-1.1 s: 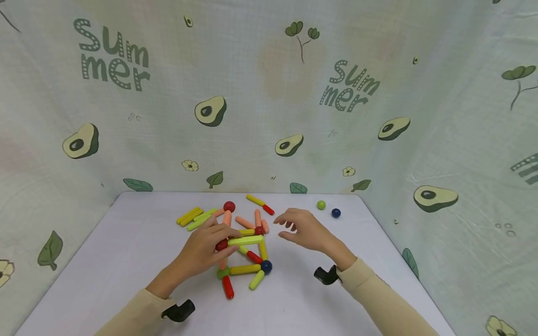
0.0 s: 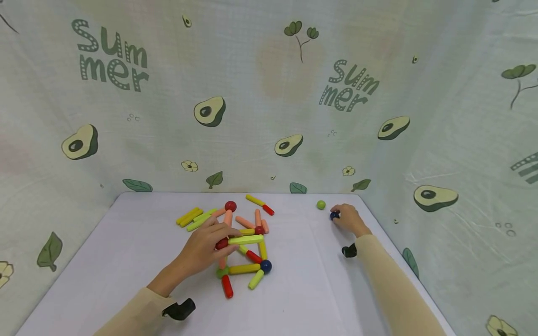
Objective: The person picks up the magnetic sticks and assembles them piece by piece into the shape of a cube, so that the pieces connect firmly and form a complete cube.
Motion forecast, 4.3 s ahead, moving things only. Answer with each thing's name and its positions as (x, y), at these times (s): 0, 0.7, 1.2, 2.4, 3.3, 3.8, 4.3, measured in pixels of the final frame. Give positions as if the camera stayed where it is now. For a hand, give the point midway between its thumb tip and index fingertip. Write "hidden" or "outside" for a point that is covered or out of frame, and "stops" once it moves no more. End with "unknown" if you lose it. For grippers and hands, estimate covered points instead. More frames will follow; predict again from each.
dark blue magnetic ball: (335, 216) (304, 217) (269, 230) (263, 233) stops
left hand: (240, 245) (238, 243) (237, 240) (254, 239) stops
right hand: (336, 218) (303, 219) (269, 234) (270, 228) (263, 223) (269, 227) (267, 230)

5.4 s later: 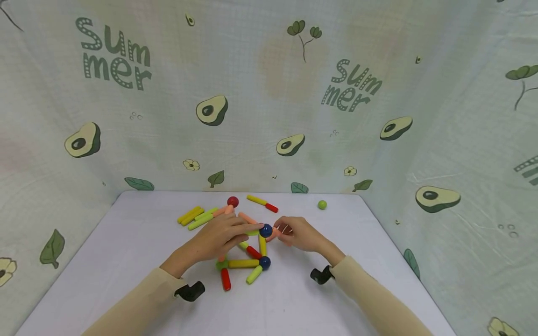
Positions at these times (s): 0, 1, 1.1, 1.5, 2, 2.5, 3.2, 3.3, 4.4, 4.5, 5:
short pink magnetic stick: (280, 231) (266, 250) (266, 250) (266, 250) (265, 251) (266, 249) (267, 245) (267, 246) (267, 241) hidden hidden
short lime green magnetic stick: (254, 274) (254, 274) (254, 274) (254, 274) (254, 274) (254, 274) (253, 275) (253, 275) (248, 261) (244, 256) (239, 244)
left hand: (256, 237) (256, 240) (256, 240) (248, 239) (233, 242) stops
right hand: (275, 236) (266, 249) (266, 250) (265, 249) (265, 251) (266, 248) (258, 278) (256, 279) (244, 267) (242, 262) (236, 249)

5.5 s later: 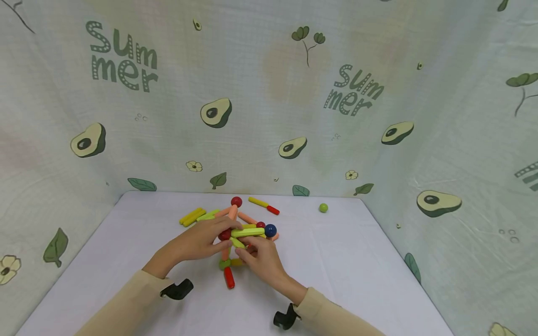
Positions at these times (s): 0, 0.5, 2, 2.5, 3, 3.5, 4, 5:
long yellow magnetic stick: (258, 202) (258, 202) (258, 202) (260, 202) (266, 205) (271, 212) (282, 213) (271, 254)
short red magnetic stick: (273, 210) (273, 210) (272, 207) (271, 208) (276, 211) (282, 215) (289, 219) (292, 219)
right hand: (234, 247) (238, 248) (266, 208) (264, 210) (269, 212) (277, 216) (289, 217) (276, 263)

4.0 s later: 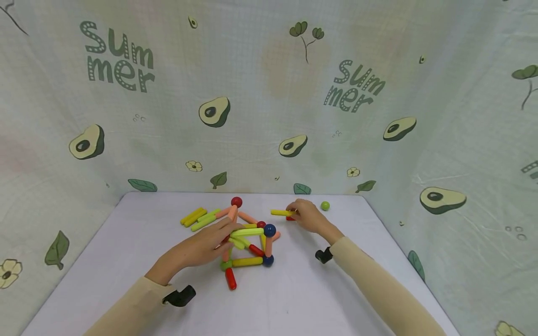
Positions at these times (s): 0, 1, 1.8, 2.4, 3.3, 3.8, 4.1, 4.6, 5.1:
long yellow magnetic stick: (282, 213) (271, 256) (258, 256) (264, 262) (255, 261) (251, 253) stops
right hand: (290, 216) (277, 263) (266, 262) (266, 263) (252, 266) (249, 258) stops

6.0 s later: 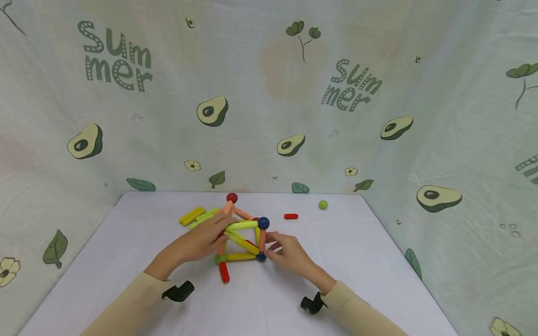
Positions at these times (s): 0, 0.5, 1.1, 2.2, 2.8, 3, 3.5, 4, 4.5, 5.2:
dark blue magnetic ball: (263, 223) (256, 226) (254, 228) (236, 236) (220, 232) (216, 230) stops
short pink magnetic stick: (262, 240) (254, 244) (252, 245) (236, 252) (221, 249) stops
long yellow magnetic stick: (249, 246) (242, 249) (240, 250) (228, 251) hidden hidden hidden hidden hidden hidden
short pink magnetic stick: hidden hidden hidden hidden hidden hidden (276, 244) (279, 245) (268, 241) (233, 227)
left hand: (234, 233) (227, 230) (243, 233) (232, 238) (227, 238) (223, 234) stops
right hand: (264, 247) (256, 249) (260, 242) (263, 246) (257, 255) (255, 256) (277, 249) (279, 249) (266, 246) (230, 232)

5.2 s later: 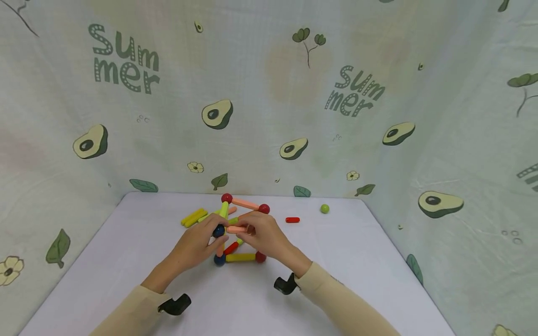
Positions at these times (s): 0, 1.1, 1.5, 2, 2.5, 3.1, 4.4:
short pink magnetic stick: (236, 229) (236, 230) (256, 232) (291, 237) (289, 242) stops
right hand: (233, 234) (236, 234) (259, 237) (295, 241) (293, 247) (292, 243) (260, 215)

